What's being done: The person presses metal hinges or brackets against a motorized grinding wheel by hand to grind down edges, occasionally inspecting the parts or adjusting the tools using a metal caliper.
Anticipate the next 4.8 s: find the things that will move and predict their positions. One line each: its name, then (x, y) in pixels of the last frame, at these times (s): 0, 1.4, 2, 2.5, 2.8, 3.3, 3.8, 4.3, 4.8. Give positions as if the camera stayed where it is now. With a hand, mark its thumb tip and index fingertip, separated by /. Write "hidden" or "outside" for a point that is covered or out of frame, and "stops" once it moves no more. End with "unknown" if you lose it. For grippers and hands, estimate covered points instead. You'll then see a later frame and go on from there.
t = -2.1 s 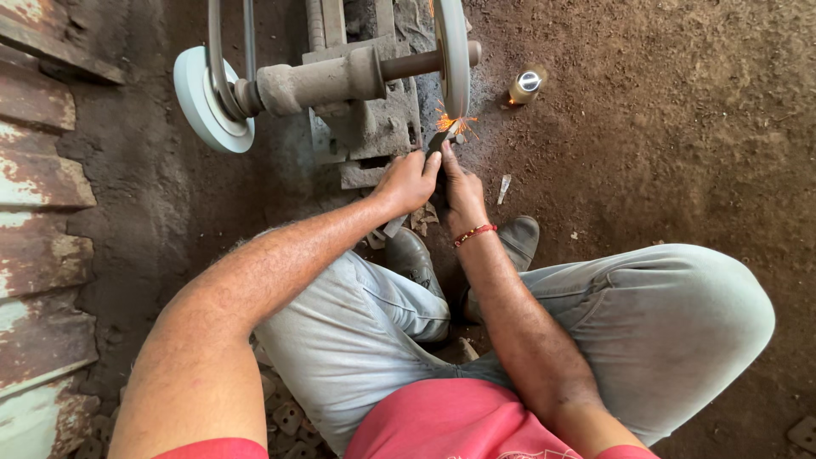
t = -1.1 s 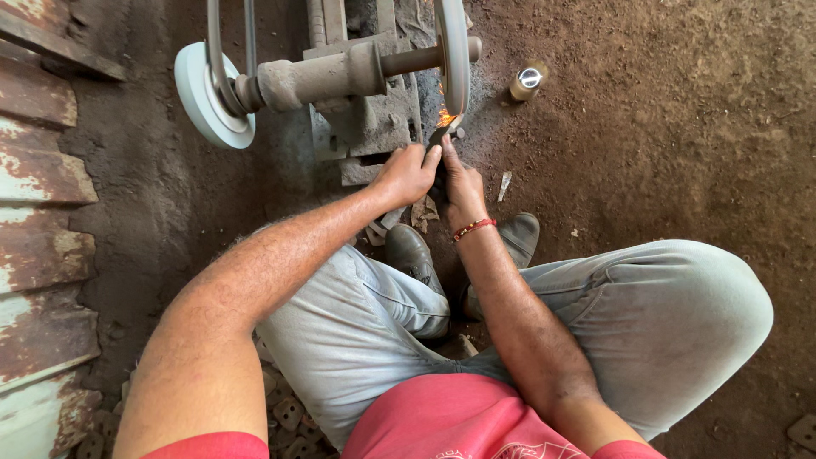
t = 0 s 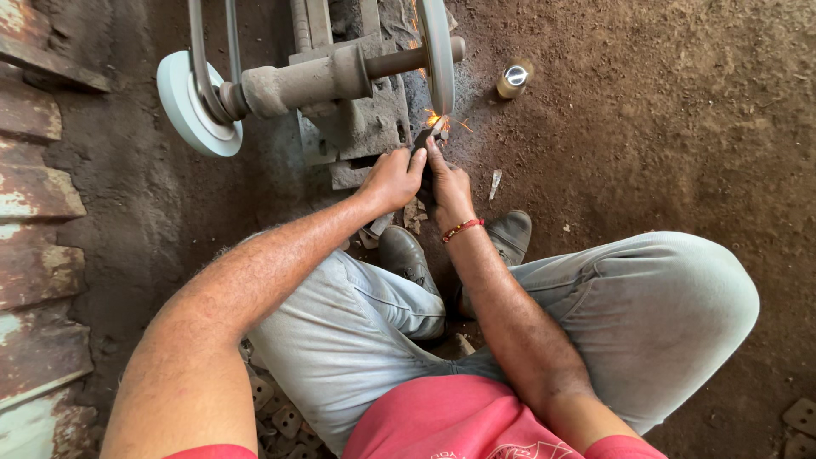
dark metal tool holder with cutting bit: (418, 145) (419, 146) (418, 144) (414, 146) (414, 177) (413, 193) (419, 200) (420, 190) (420, 202)
left hand: (424, 151)/(411, 172) (424, 151)/(412, 170) (423, 150)/(413, 167) (416, 153)/(407, 169) (427, 181)/(406, 183) (427, 203)/(408, 178) (430, 207)/(415, 179) (431, 196)/(419, 173) (432, 197)/(412, 185)
right hand: (434, 142)/(421, 157) (433, 141)/(420, 158) (431, 141)/(417, 158) (427, 143)/(412, 159) (438, 169)/(414, 169) (443, 180)/(408, 180) (443, 181)/(407, 180) (450, 177)/(419, 172) (443, 178)/(405, 201)

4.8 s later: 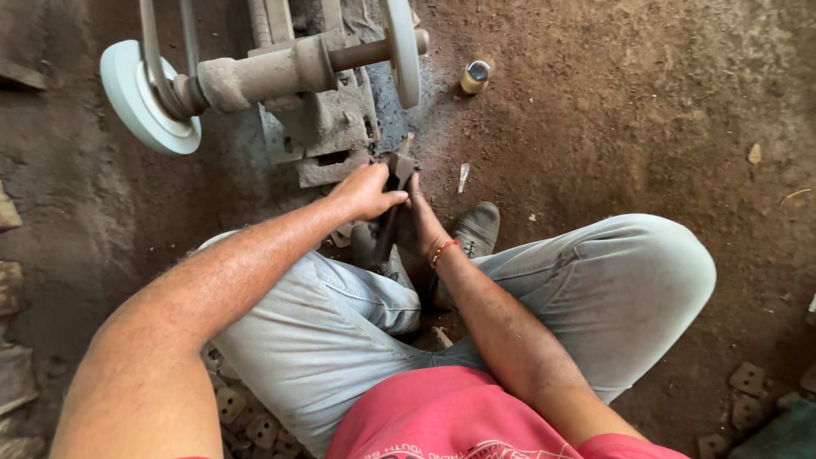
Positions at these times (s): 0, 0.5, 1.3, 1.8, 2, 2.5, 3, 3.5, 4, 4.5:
dark metal tool holder with cutting bit: (394, 201) (474, 140) (540, 39) (520, 34) (521, 33) (524, 29) (526, 29) (526, 31) (553, 29) (537, 42)
left hand: (406, 196)/(385, 184) (410, 213)/(395, 202) (421, 196)/(405, 186) (421, 185)/(408, 178) (421, 184)/(409, 179) (418, 179)/(411, 181) (415, 177)/(412, 180) (413, 176)/(412, 177) (416, 190)/(407, 178) (417, 192)/(411, 181)
right hand: (417, 177)/(378, 200) (464, 127)/(465, 136) (545, 37)/(536, 36) (526, 32)/(526, 31) (530, 34)/(529, 30) (535, 32)/(532, 28) (538, 32)/(531, 27) (539, 32)/(529, 29) (559, 23)/(553, 28) (545, 38)/(542, 40)

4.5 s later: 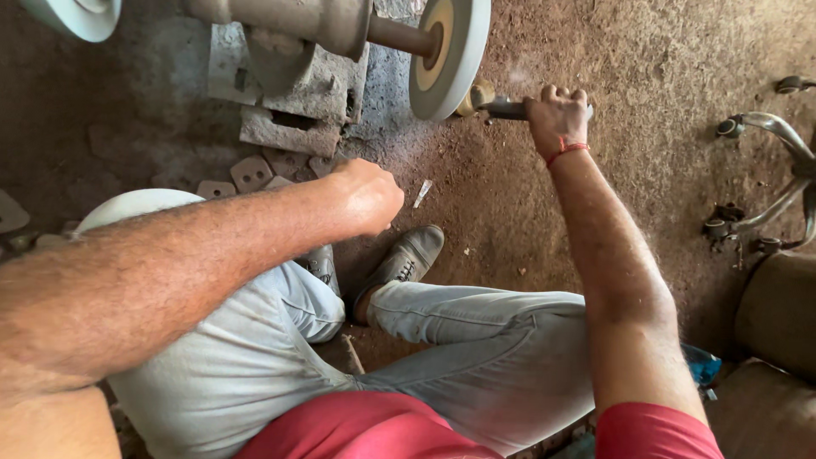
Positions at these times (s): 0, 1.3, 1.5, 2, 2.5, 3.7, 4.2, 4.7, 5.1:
dark metal tool holder with cutting bit: (527, 111) (408, 259) (401, 264) (419, 231) (419, 241) (413, 230) (478, 204) (473, 189) (467, 172)
small yellowish cup: (474, 98) (474, 98) (474, 98) (468, 91) (459, 158) (438, 170) stops
left hand: (380, 229)/(374, 211) (419, 244)/(420, 273) (417, 244)/(421, 273) (428, 209)/(429, 244) (433, 225)/(423, 256) (422, 214)/(409, 231) (430, 295)/(409, 276) (355, 283)/(365, 271) (352, 279)/(364, 267)
right hand: (535, 112)/(530, 110) (403, 300)/(406, 286) (477, 205)/(470, 211) (476, 92)/(476, 103) (471, 159)/(475, 168) (440, 242)/(422, 235) (474, 227)/(481, 218) (479, 201)/(483, 191) (477, 181)/(478, 176)

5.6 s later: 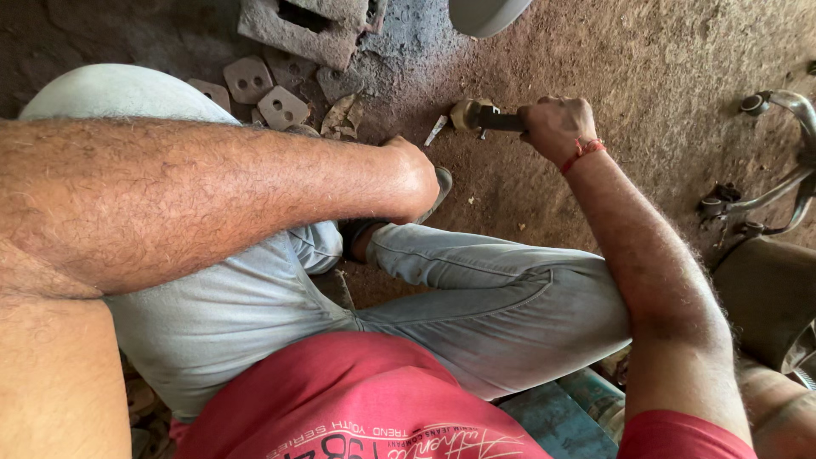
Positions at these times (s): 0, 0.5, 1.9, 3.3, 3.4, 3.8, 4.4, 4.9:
dark metal tool holder with cutting bit: (514, 122) (516, 121) (526, 134) (527, 227) (519, 229) (504, 217) (507, 190) (447, 111)
left hand: (386, 214)/(395, 202) (388, 213)/(396, 201) (389, 215)/(397, 205) (547, 206)/(542, 197) (544, 206)/(536, 201) (533, 177)/(514, 204) (537, 203)/(509, 192) (483, 127)/(442, 113)
right hand: (526, 136)/(527, 129) (524, 138)/(529, 127) (530, 151)/(537, 142) (535, 253)/(498, 255) (533, 248)/(501, 250) (545, 239)/(518, 240) (533, 205)/(511, 187) (472, 117)/(448, 107)

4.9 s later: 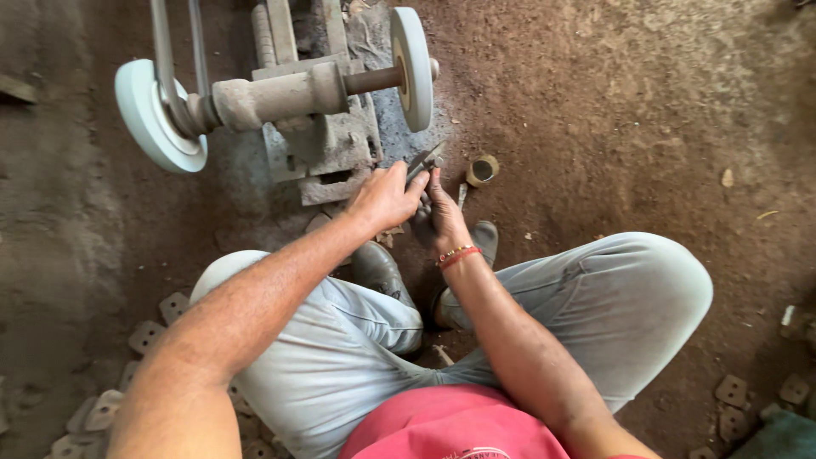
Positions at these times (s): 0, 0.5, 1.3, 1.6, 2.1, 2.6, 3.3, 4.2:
dark metal tool holder with cutting bit: (409, 179) (402, 174) (404, 178) (406, 177) (404, 168) stops
right hand: (438, 170)/(418, 174) (431, 171)/(409, 169) (429, 178)/(414, 174) (428, 173)/(407, 172) (425, 167)/(401, 169) (423, 165)/(402, 167) (417, 164)/(402, 166) (415, 164)/(402, 166)

